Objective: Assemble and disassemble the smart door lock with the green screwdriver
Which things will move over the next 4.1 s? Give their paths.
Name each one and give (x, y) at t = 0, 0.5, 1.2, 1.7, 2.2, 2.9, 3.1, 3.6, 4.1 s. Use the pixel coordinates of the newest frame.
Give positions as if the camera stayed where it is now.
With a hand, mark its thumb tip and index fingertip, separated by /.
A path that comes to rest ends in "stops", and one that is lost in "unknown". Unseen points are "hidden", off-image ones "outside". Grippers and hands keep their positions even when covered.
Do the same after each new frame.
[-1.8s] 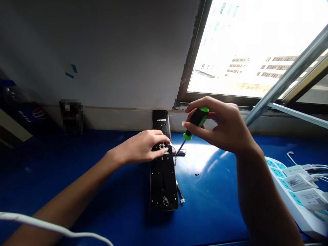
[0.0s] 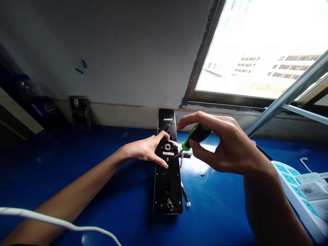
green and black screwdriver: (192, 140) (196, 150) (191, 152) (195, 154) (191, 152) (196, 150) (201, 146) (235, 151) (247, 153)
small black screw: hidden hidden hidden hidden hidden hidden (177, 167) (196, 171) (204, 173)
left hand: (168, 168)/(169, 143) (166, 180)/(166, 150) (167, 176)/(158, 159) (163, 178)/(156, 169) (164, 184)/(155, 160) (167, 182)/(158, 167) (171, 177)/(170, 168) (191, 169)/(189, 175) (199, 171)/(202, 174)
right hand: (187, 143)/(179, 131) (185, 154)/(180, 144) (185, 155)/(176, 142) (190, 155)/(177, 142) (186, 155)/(175, 140) (190, 153)/(177, 138) (199, 149)/(182, 134) (232, 151)/(211, 135) (245, 153)/(224, 137)

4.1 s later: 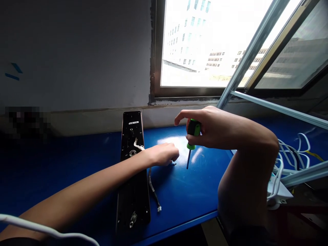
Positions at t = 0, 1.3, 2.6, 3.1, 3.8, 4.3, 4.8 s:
green and black screwdriver: (192, 138) (115, 129) (108, 132) (106, 137) (110, 138) stops
left hand: (170, 163)/(172, 165) (122, 165)/(126, 152) (122, 163)/(129, 153) (125, 167)/(130, 153) stops
right hand: (191, 138)/(175, 128) (119, 130)/(97, 115) (103, 134)/(94, 120) (106, 138)/(87, 128) (110, 137)/(89, 126) (113, 137)/(82, 128) (114, 138)/(78, 126)

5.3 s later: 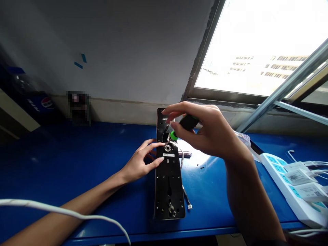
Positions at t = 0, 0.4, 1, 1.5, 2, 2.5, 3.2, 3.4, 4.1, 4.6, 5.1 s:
green and black screwdriver: (180, 129) (177, 129) (177, 127) (176, 126) (177, 125) (176, 124) (177, 125) (176, 127) (175, 124) (177, 125) (181, 125)
left hand: (163, 159)/(165, 146) (163, 158)/(164, 145) (163, 159)/(165, 146) (163, 159)/(164, 146) (163, 159)/(164, 146) (163, 159)/(164, 146) (163, 159)/(165, 146) (163, 159)/(165, 146) (162, 158)/(164, 145) (164, 158)/(163, 139) (167, 158)/(164, 137)
right hand: (177, 126)/(163, 114) (172, 125)/(159, 118) (173, 129)/(161, 114) (171, 130)/(164, 115) (173, 128)/(163, 110) (171, 129)/(164, 111) (170, 128)/(165, 111) (175, 130)/(163, 110) (174, 129)/(163, 108) (169, 127)/(165, 111) (175, 125)/(167, 109)

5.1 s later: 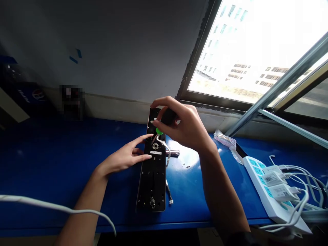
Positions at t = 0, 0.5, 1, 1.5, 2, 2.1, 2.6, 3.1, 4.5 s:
green and black screwdriver: (163, 124) (161, 123) (160, 122) (159, 122) (163, 119) (164, 118) (163, 117) (165, 116) (162, 117)
left hand: (152, 155)/(153, 136) (152, 156)/(154, 140) (152, 156)/(154, 141) (152, 156)/(153, 141) (153, 155)/(154, 141) (152, 154)/(154, 141) (154, 154)/(152, 144) stops
right hand: (158, 124)/(151, 109) (157, 127)/(149, 106) (158, 126)/(148, 105) (154, 126)/(147, 108) (163, 123)/(153, 102) (160, 123)/(154, 103) (158, 120)/(153, 103) (159, 118)/(154, 103) (158, 122)/(154, 107)

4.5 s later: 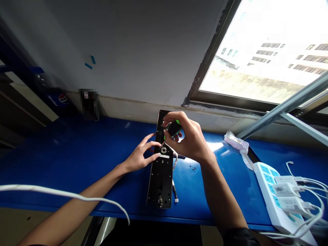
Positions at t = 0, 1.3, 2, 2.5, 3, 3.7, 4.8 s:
green and black screwdriver: (171, 132) (173, 132) (225, 144) (230, 144) (227, 145) (223, 144) (184, 131)
left hand: (159, 155)/(160, 148) (161, 151)/(161, 150) (189, 160)/(192, 166) (188, 163)/(189, 167) (189, 160)/(189, 164) (191, 160)/(190, 165) (170, 155)/(174, 146)
right hand: (168, 134)/(165, 123) (172, 133)/(169, 119) (222, 144)/(215, 130) (227, 145)/(220, 130) (224, 146)/(217, 131) (218, 144)/(213, 130) (176, 133)/(179, 122)

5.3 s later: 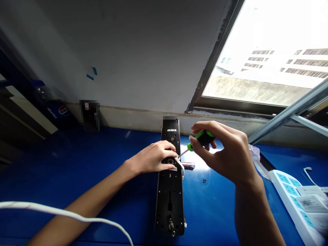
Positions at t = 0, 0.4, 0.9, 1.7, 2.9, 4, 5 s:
green and black screwdriver: (197, 142) (199, 142) (201, 142) (199, 140) (208, 138) (246, 152) (250, 153)
left hand: (174, 167)/(179, 159) (174, 168)/(179, 160) (173, 167)/(179, 159) (173, 168)/(179, 160) (179, 158)/(183, 154) (196, 169)/(201, 174) (202, 172)/(207, 175)
right hand: (193, 141)/(194, 134) (193, 141)/(193, 131) (196, 140)/(192, 129) (196, 142)/(192, 126) (206, 140)/(202, 123) (242, 153)/(229, 131) (246, 155)/(233, 133)

